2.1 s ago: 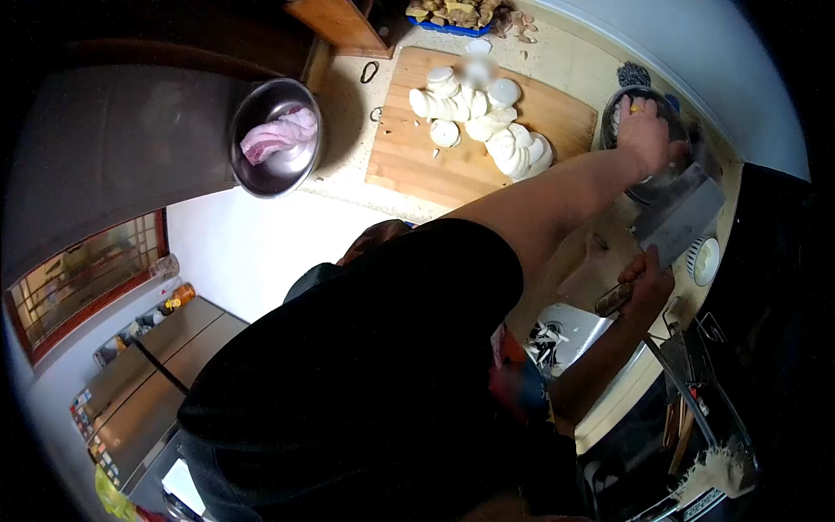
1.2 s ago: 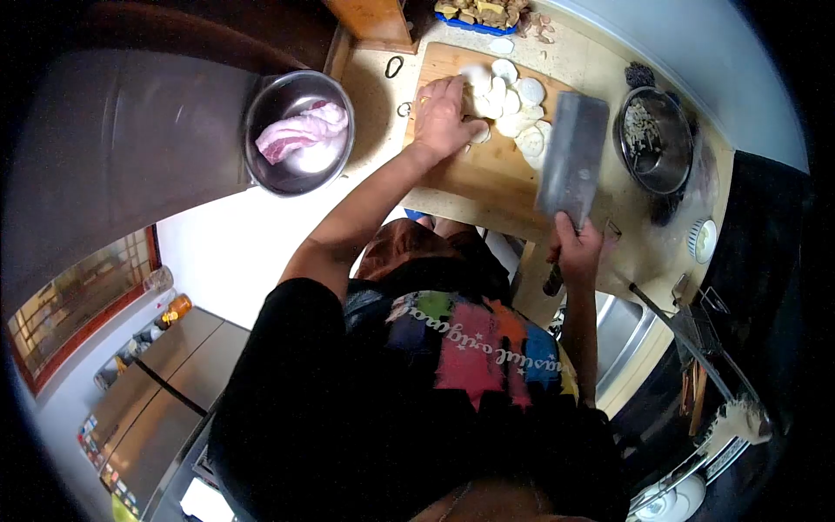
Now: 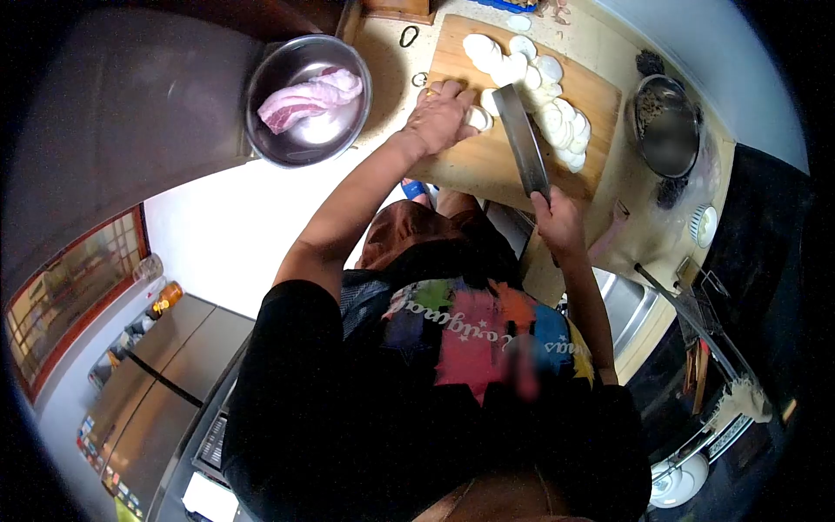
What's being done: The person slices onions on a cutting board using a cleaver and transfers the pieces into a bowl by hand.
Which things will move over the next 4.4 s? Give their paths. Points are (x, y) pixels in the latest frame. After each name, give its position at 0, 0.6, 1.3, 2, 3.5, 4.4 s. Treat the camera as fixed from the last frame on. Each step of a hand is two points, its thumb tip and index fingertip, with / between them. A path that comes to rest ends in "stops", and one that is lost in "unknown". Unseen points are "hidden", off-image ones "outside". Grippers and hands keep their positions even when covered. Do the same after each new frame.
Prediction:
steel cleaver: (524, 149) (514, 145) (540, 131) (524, 138) (479, 114) (476, 113)
first bunch of white onion slices: (475, 119) (480, 128) (487, 139) (477, 125) (480, 134) (476, 136)
left hand: (473, 133)/(473, 94) (474, 145)/(476, 117) (500, 107)/(498, 91) (464, 122)/(458, 100) (473, 139)/(472, 117) (468, 135)/(464, 120)
right hand: (534, 194)/(540, 200) (531, 192)/(541, 198) (546, 180)/(551, 182) (538, 186)/(545, 186) (501, 157)/(515, 159) (499, 159)/(515, 162)

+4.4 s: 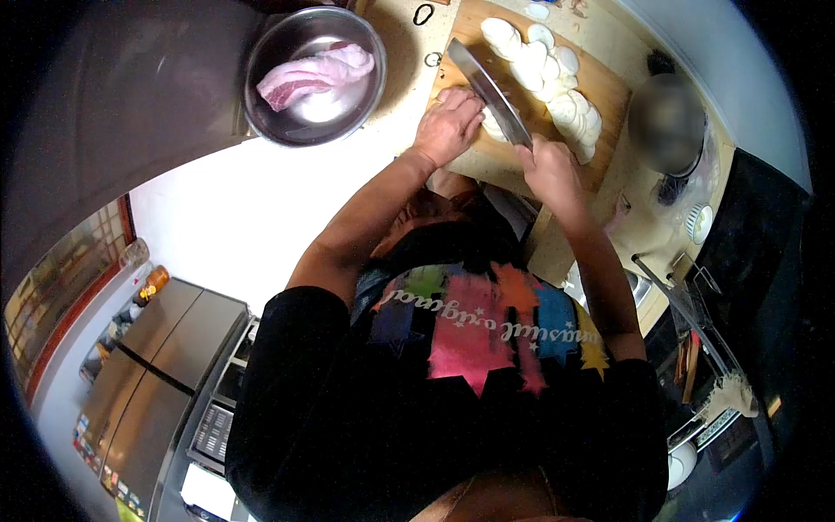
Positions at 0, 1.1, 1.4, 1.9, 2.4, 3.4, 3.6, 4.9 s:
steel cleaver: (494, 99) (484, 96) (492, 90) (477, 94) (523, 74) (556, 122) (553, 119) (536, 99)
first bunch of white onion slices: (491, 123) (487, 123) (487, 122) (491, 110) (500, 112) (507, 127) (511, 118) (492, 99)
left hand: (483, 121)/(481, 106) (478, 119)/(476, 109) (476, 119)/(480, 110) (470, 118)/(474, 109) (477, 104)/(482, 95) (502, 146)/(536, 114) (517, 143)/(528, 108) (497, 53)/(519, 68)
right hand: (516, 148)/(531, 152) (505, 146)/(518, 148) (503, 134)/(517, 140) (498, 142)/(511, 145) (537, 126)/(542, 132) (565, 172)/(570, 170) (561, 170)/(566, 169) (539, 138)/(542, 147)

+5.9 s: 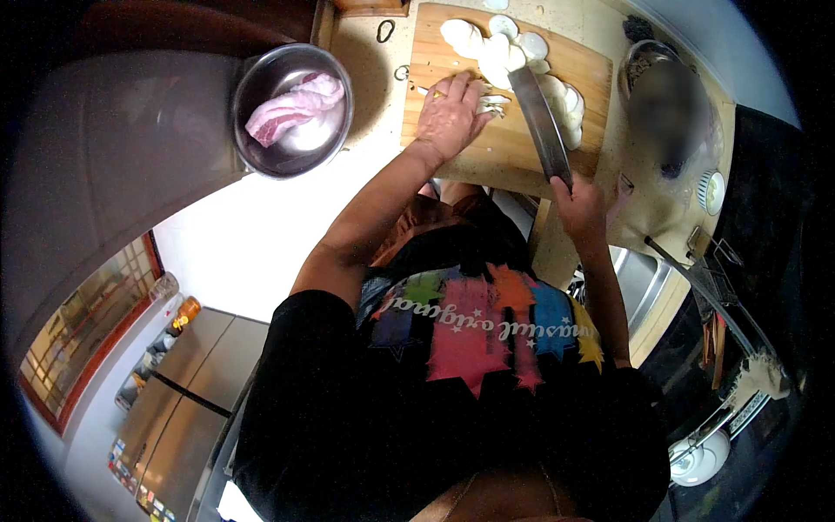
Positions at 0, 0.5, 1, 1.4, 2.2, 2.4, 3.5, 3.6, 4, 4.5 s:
steel cleaver: (544, 130) (511, 137) (507, 117) (488, 97) (480, 83) (468, 85) (456, 85) (453, 80) (465, 77) (453, 81)
first bunch of white onion slices: (488, 102) (477, 103) (475, 100) (473, 104) (470, 107) (468, 109) (462, 111) (462, 110) (456, 109) (452, 113)
left hand: (487, 115)/(478, 82) (485, 115)/(474, 82) (481, 112)/(467, 81) (478, 114)/(469, 88) (464, 106)/(459, 90) (462, 109)/(460, 98) (451, 106)/(449, 96) (450, 108)/(450, 95) (443, 123)/(440, 95) (450, 130)/(444, 109)
right hand: (555, 179)/(560, 178) (530, 191)/(541, 195) (529, 166)/(540, 169) (509, 145)/(522, 149) (501, 134)/(513, 137) (487, 136)/(501, 137) (477, 135)/(489, 136) (472, 128)/(487, 131) (482, 125)/(498, 129) (472, 129)/(485, 132)

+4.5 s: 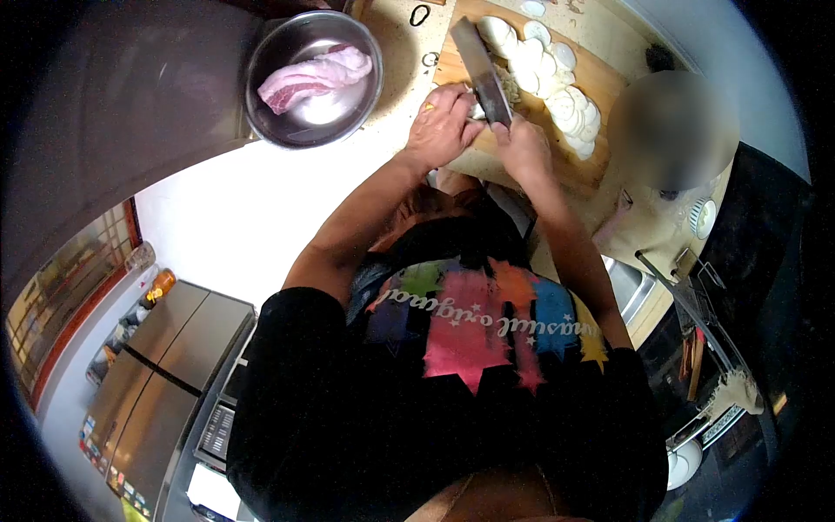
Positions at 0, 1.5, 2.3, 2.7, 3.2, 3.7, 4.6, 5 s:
steel cleaver: (484, 76) (483, 90) (482, 84) (481, 89) (476, 93) (471, 88) (532, 82) (474, 103)
first bunch of white onion slices: (479, 107) (496, 88) stops
left hand: (473, 123)/(472, 102) (473, 119)/(477, 108) (462, 119)/(467, 107) (470, 126)/(472, 109) (468, 121)/(472, 112) (464, 122)/(468, 115) (471, 94)/(487, 83) (448, 121)/(454, 110)
right hand: (495, 126)/(506, 130) (503, 141)/(514, 139) (497, 134)/(512, 140) (497, 140)/(510, 142) (495, 143)/(507, 144) (488, 138)/(501, 138) (534, 130)/(537, 132) (496, 152)/(509, 152)

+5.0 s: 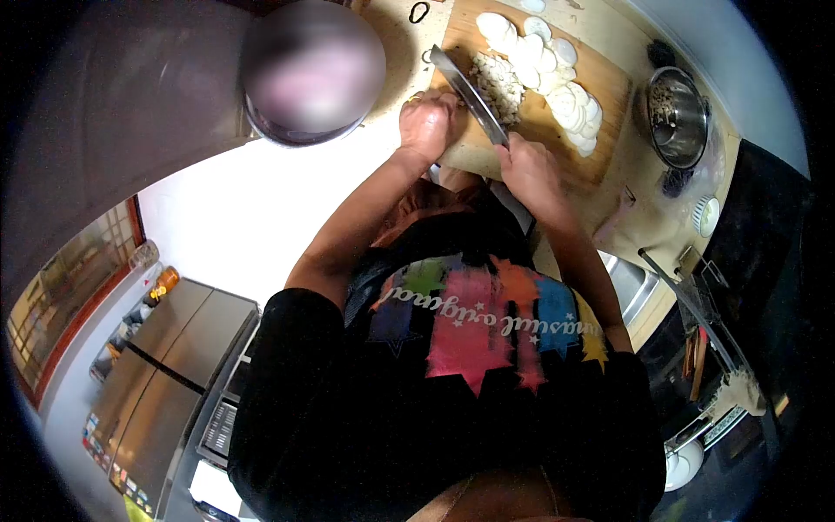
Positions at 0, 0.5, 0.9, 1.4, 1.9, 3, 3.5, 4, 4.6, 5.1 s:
steel cleaver: (474, 99) (467, 96) (473, 96) (533, 109) (535, 168) (508, 133) (631, 159) (682, 181) (688, 177) (603, 116)
first bunch of white onion slices: (497, 87) (497, 87) (497, 87) (496, 97) (507, 102) (515, 89) (651, 118) (658, 98) (664, 109) (664, 109)
left hand: (449, 117)/(454, 107) (455, 117)/(452, 117) (455, 113)/(458, 107) (509, 130)/(508, 81) (518, 94)/(513, 56) (530, 96)/(519, 60) (674, 166)/(685, 117) (708, 135)/(700, 107) (681, 132)/(687, 103) (503, 31)/(525, 23)
right hand: (496, 148)/(509, 149) (488, 144)/(503, 145) (492, 144)/(503, 144) (530, 156)/(534, 174) (525, 202)/(520, 225) (489, 163)/(491, 187) (620, 169)/(612, 185) (670, 199)/(662, 209) (674, 190)/(668, 202) (594, 159)/(591, 170)

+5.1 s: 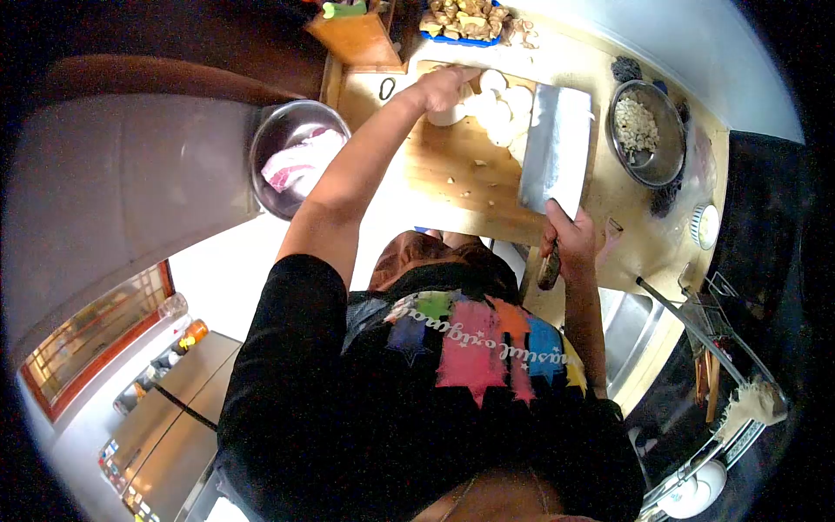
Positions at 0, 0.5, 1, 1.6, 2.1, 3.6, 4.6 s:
steel cleaver: (556, 157) (534, 158) (500, 168) (492, 173) (460, 149) (448, 155) (450, 159)
second bunch of white onion slices: (447, 107) (444, 106) (443, 167) (455, 168) (449, 164) (442, 168) (441, 169)
left hand: (463, 91)/(483, 78) (453, 106)/(466, 90) (440, 170)/(452, 157) (441, 175)/(445, 157) (441, 175)/(446, 156) (439, 173)/(439, 160) (436, 171)/(433, 162)
right hand: (552, 202)/(552, 213) (531, 204)/(533, 214) (508, 211)/(514, 217) (505, 206)/(520, 210) (486, 189)/(500, 188) (472, 192)/(489, 190) (478, 199)/(490, 197)

